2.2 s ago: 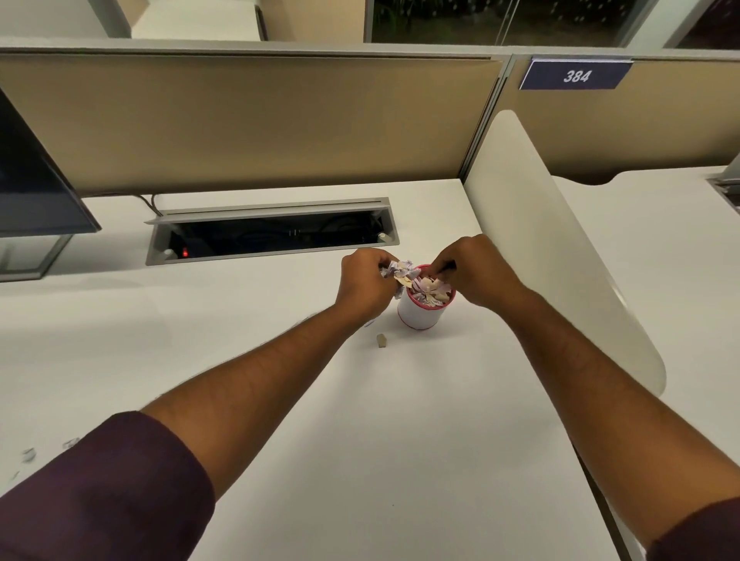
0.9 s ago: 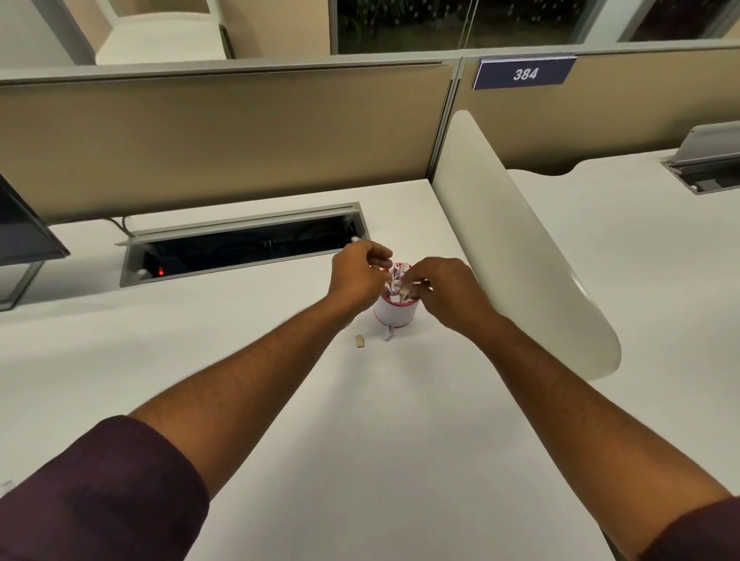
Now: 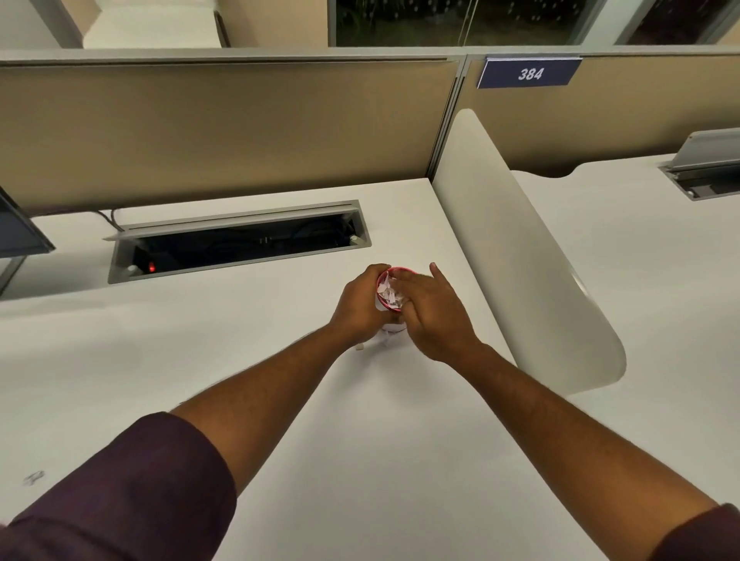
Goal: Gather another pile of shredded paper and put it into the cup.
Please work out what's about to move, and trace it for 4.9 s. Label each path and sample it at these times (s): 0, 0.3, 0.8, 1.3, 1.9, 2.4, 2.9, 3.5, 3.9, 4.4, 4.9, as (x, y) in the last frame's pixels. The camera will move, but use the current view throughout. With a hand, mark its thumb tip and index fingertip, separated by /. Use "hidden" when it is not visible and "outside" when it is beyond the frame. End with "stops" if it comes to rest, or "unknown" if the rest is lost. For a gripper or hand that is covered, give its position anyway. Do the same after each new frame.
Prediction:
white cup with red rim: (392, 298) (374, 281) (319, 265) (318, 277) (367, 303) (375, 307) (374, 308) (364, 315) stops
few paper scraps: (368, 341) (368, 341) hidden hidden (412, 348) (415, 343) (400, 359) (398, 290) (368, 295) hidden hidden
left hand: (408, 310)/(391, 270) (383, 297)/(363, 250) (332, 284)/(304, 237) (331, 291)/(301, 248) (380, 322)/(352, 275) (386, 323)/(362, 278) (388, 332)/(362, 281) (342, 350)/(310, 304) (311, 355)/(282, 316) (228, 396)/(212, 365) (35, 486)/(9, 448)
right hand: (408, 295)/(392, 278) (432, 291)/(424, 267) (340, 309)/(360, 285) (344, 351)/(334, 338) (417, 353)/(413, 346) (425, 356)/(415, 337) (413, 365)/(402, 363) (403, 293)/(399, 284) (376, 299)/(373, 285) (360, 321)/(353, 315) (210, 448)/(217, 421)

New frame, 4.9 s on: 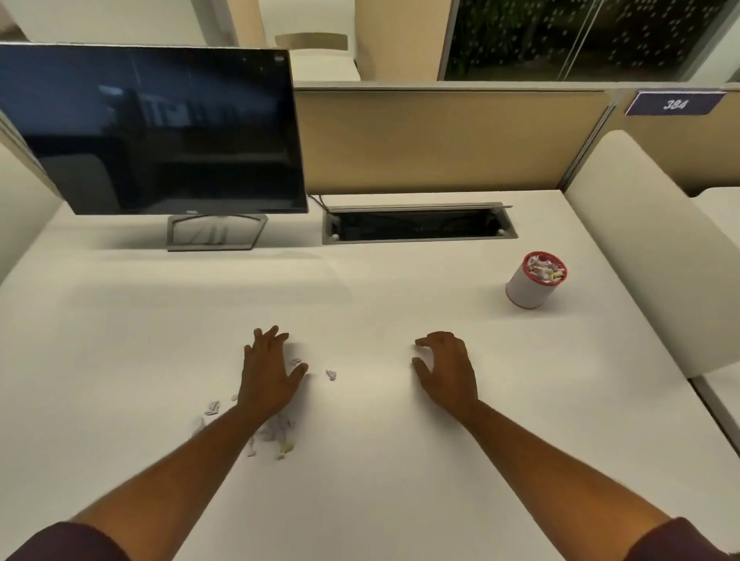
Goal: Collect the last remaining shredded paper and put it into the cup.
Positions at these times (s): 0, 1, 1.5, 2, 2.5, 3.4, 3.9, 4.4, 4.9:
pile of shredded paper: (268, 428) (231, 440) (345, 415) (403, 393) (401, 386) hidden hidden hidden (466, 385)
left hand: (303, 364)/(284, 337) (229, 438)/(216, 403) (358, 423)/(332, 394) (376, 407)/(365, 373) (399, 413)/(381, 367) (363, 410)/(356, 373) (363, 410)/(356, 374) (384, 404)/(384, 378) (391, 399)/(391, 403)
right hand: (418, 361)/(420, 344) (229, 438)/(223, 410) (344, 415)/(335, 389) (431, 395)/(452, 357) (402, 399)/(427, 355) (381, 379)/(387, 382) (413, 372)/(428, 382) (429, 372)/(445, 398) (471, 369)/(482, 393)

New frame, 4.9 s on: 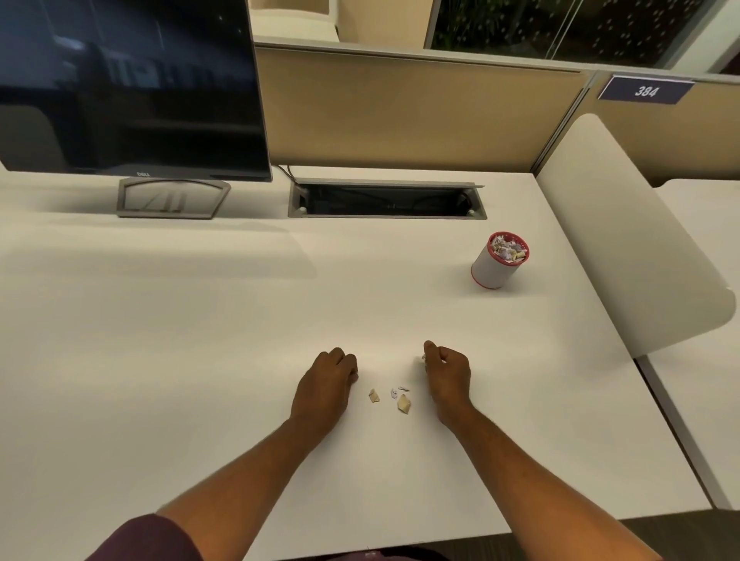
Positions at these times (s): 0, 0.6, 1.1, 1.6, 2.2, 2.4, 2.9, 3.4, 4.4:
pile of shredded paper: (422, 361) (422, 364) (423, 363) (425, 368) (434, 375) (437, 369) (446, 339) (518, 247) hidden
left hand: (347, 374)/(347, 378) (415, 408)/(421, 374) (367, 400)/(377, 395) (391, 386)/(405, 370) (363, 365)/(370, 365) (337, 339)/(338, 338) (383, 313)/(384, 312) (491, 235)/(489, 233) (514, 226)/(513, 228)
right hand: (429, 345)/(437, 369) (427, 347)/(432, 375) (428, 347)/(437, 374) (428, 346)/(431, 374) (435, 344)/(440, 370) (435, 342)/(438, 360) (442, 318)/(445, 321) (531, 223)/(519, 233) (518, 222)/(511, 222)

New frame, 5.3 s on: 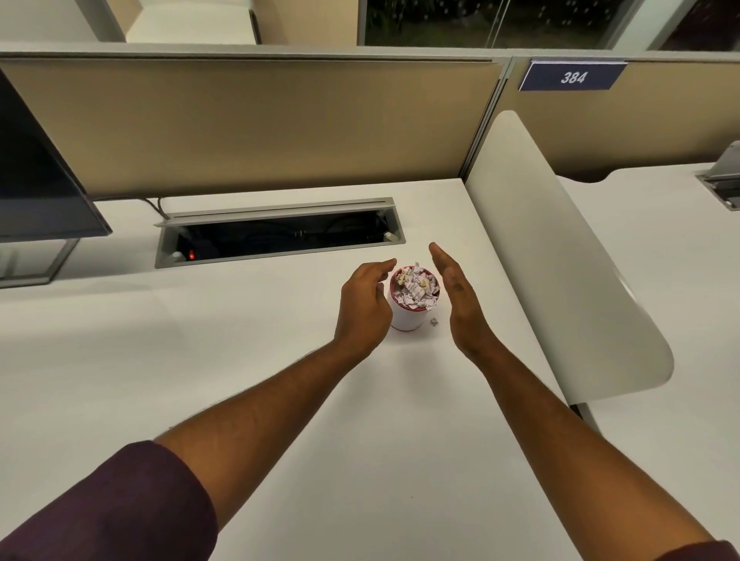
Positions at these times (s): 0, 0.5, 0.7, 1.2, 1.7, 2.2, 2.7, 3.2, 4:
white cup with red rim: (412, 300) (412, 300) (412, 300) (412, 300) (414, 299) (387, 290) (412, 300) (409, 306) (408, 307)
pile of shredded paper: (415, 286) (413, 285) (419, 280) (410, 293) (416, 296) (387, 286) (413, 296) stops
small paper scrap: (434, 322) (434, 322) (434, 322) (434, 322) (434, 322) (427, 328) (436, 283) hidden hidden
left hand: (376, 286)/(387, 258) (405, 324)/(406, 265) (407, 330)/(407, 268) (402, 325)/(403, 264) (424, 319)/(396, 259) (394, 305)/(366, 255) (427, 315)/(393, 263) (402, 328)/(379, 278) (97, 480)/(114, 431)
right hand: (443, 273)/(434, 251) (400, 327)/(407, 281) (391, 335)/(397, 280) (402, 330)/(395, 289) (463, 296)/(450, 272) (439, 331)/(430, 325) (441, 287)/(440, 280) (444, 334)/(439, 322) (178, 484)/(192, 435)

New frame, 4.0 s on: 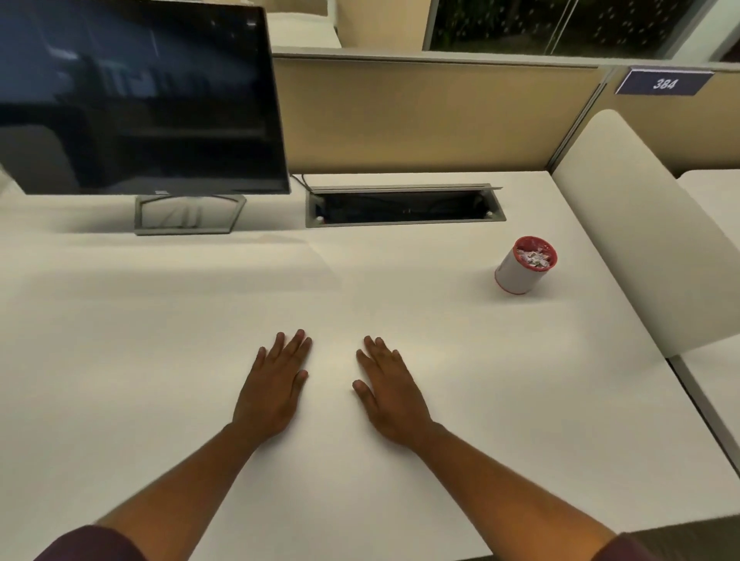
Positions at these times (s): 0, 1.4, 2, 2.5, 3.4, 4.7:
left hand: (302, 370)/(306, 338) (324, 359)/(319, 324) (441, 353)/(441, 352) (446, 340)/(445, 342) (435, 343)/(440, 342) (440, 346)/(431, 348)
right hand: (359, 380)/(362, 348) (458, 332)/(485, 323) (521, 284)/(545, 274) (558, 242)/(573, 232) (563, 257)/(575, 249) (568, 256)/(577, 252)

